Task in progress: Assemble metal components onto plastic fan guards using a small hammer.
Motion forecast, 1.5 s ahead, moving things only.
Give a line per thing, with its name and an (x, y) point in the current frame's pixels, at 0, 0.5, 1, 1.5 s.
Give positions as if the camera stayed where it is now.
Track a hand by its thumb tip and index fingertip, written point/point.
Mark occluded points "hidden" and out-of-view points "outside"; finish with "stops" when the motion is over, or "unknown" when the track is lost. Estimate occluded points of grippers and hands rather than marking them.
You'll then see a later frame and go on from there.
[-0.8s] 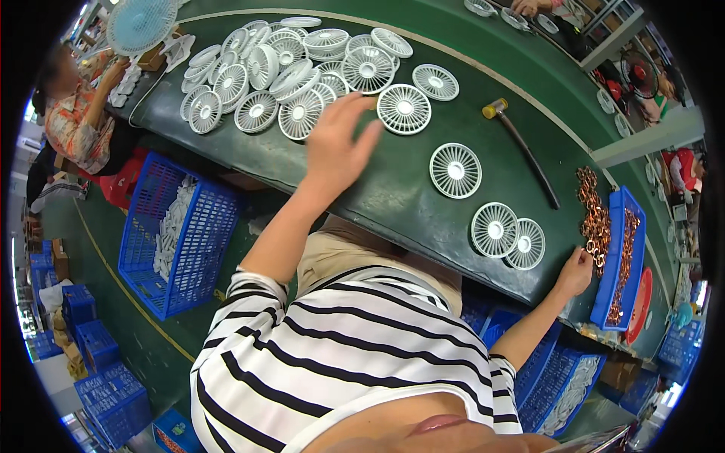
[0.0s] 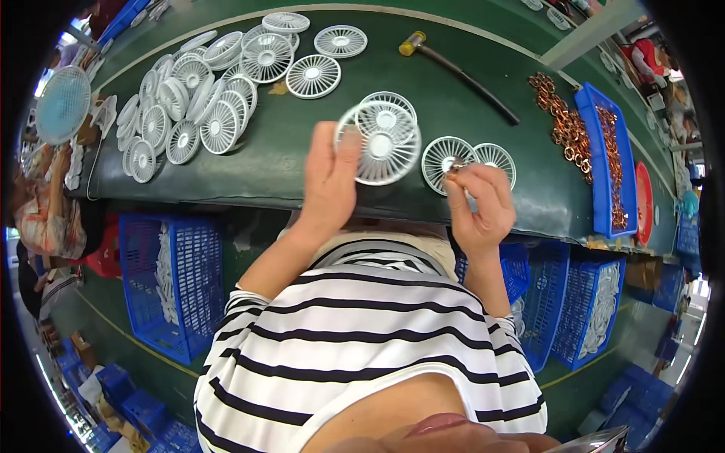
white round plastic fan guard: (377, 143) (392, 154) (406, 196) (415, 200)
left hand: (350, 133)/(353, 138) (385, 174)/(374, 150) (399, 200)/(394, 155) (405, 218)/(410, 177)
right hand: (445, 179)/(456, 176) (393, 172)/(400, 165) (410, 207)/(400, 186) (417, 214)/(415, 169)

